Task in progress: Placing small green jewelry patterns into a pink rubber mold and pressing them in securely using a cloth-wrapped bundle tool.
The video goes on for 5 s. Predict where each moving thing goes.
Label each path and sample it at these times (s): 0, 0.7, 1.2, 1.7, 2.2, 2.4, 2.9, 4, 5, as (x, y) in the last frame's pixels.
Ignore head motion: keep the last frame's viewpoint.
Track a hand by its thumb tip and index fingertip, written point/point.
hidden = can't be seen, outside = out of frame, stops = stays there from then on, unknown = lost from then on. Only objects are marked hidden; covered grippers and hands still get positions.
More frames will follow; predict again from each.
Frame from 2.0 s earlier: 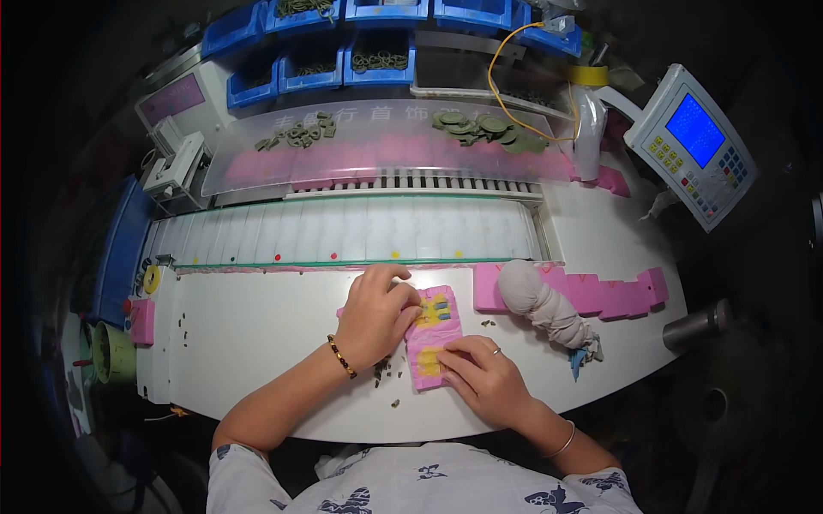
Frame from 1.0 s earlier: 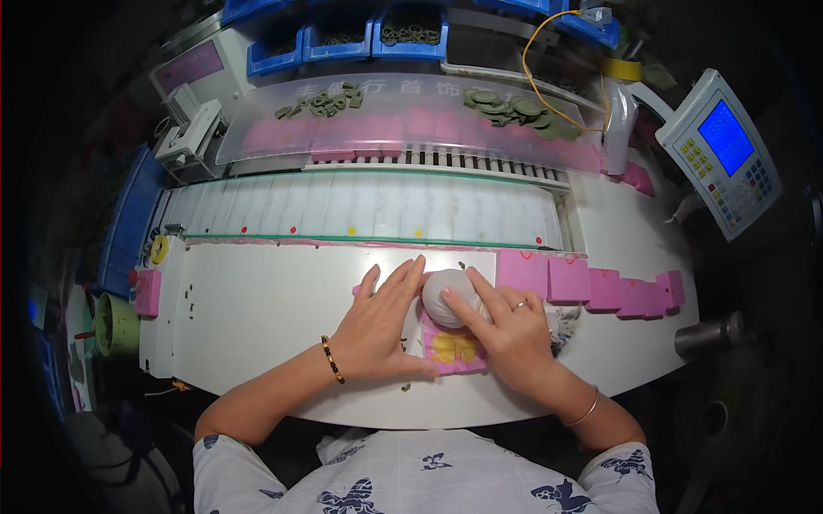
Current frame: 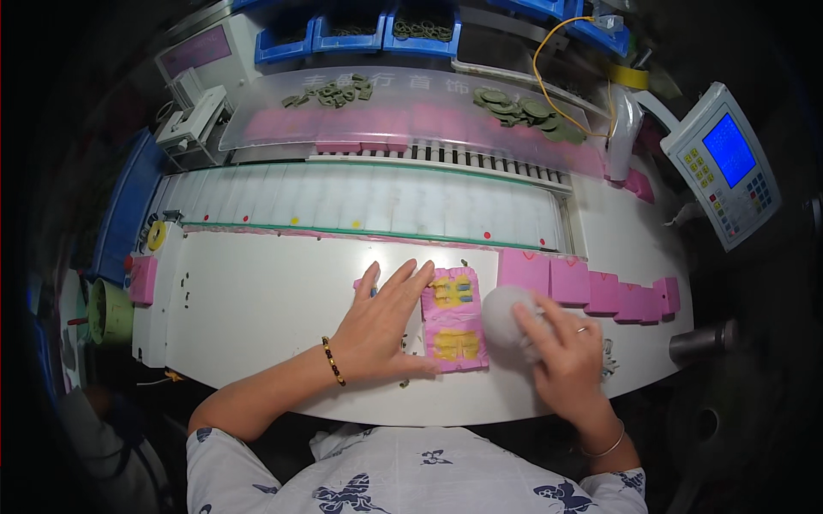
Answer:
pink rubber mold with yellow cavities: (454, 320) (454, 319) (470, 331) (489, 345) (590, 312) (592, 316) (584, 319) (510, 329) (499, 332)
cloth-wrapped bundle tool: (534, 334) (587, 301) stops
small pink mold insert with blue prongs: (364, 288) (364, 288) (364, 288) (364, 288) (423, 269) (574, 240) (553, 256) (503, 296) (490, 299)
left hand: (437, 374)/(426, 269) (442, 374)/(444, 284) (470, 351)/(448, 269) (442, 302)/(453, 300) (423, 276)/(419, 265) (553, 249)/(557, 244) (548, 254)/(539, 249) (491, 300)/(479, 284) (481, 304)/(485, 275)
right hand: (539, 349)/(521, 310) (466, 295)/(480, 257) (489, 297)/(485, 293) (517, 301)/(506, 287) (621, 288)/(616, 283) (619, 290)/(615, 287) (610, 291)/(605, 295) (536, 295)/(532, 290) (528, 291)/(521, 286)

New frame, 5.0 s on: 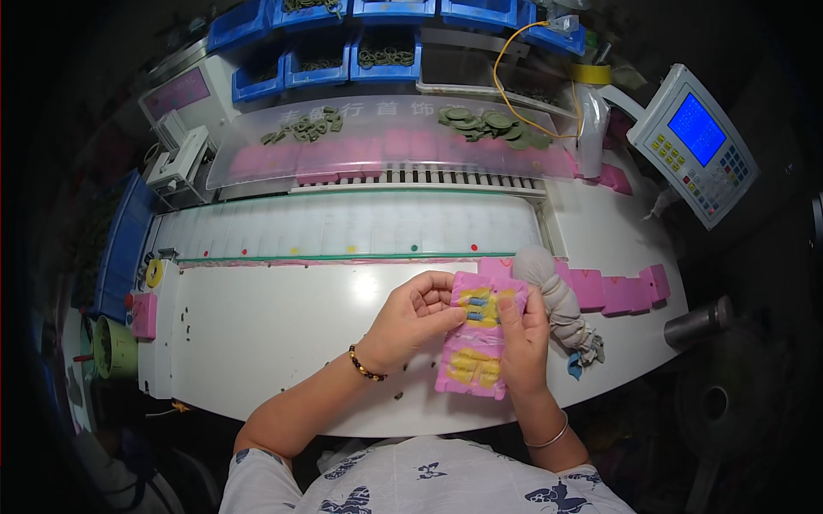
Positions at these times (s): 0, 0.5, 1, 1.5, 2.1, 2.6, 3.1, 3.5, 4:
pink rubber mold with yellow cavities: (480, 337) (473, 336) (469, 348) (461, 337) (467, 345) (465, 354) (452, 355) (442, 345) (444, 325)
small pink mold insert with blue prongs: (469, 307) (465, 305) (459, 306) (453, 306) (457, 315) (450, 325) (441, 324) (432, 323) hidden
left hand: (462, 313)/(464, 285) (456, 314)/(456, 290) (457, 318)/(459, 305) (446, 322)/(449, 290) (440, 324)/(448, 299) (443, 326)/(449, 308) (445, 327)/(447, 306) (434, 320)/(439, 308) (409, 290)/(445, 299)
right hand: (506, 296)/(499, 292) (479, 308)/(488, 283) (456, 332)/(475, 299) (478, 309)/(482, 279) (471, 322)/(473, 295) (464, 324)/(467, 300) (470, 319)/(455, 303) (469, 325)/(453, 307) (471, 317)/(461, 304)

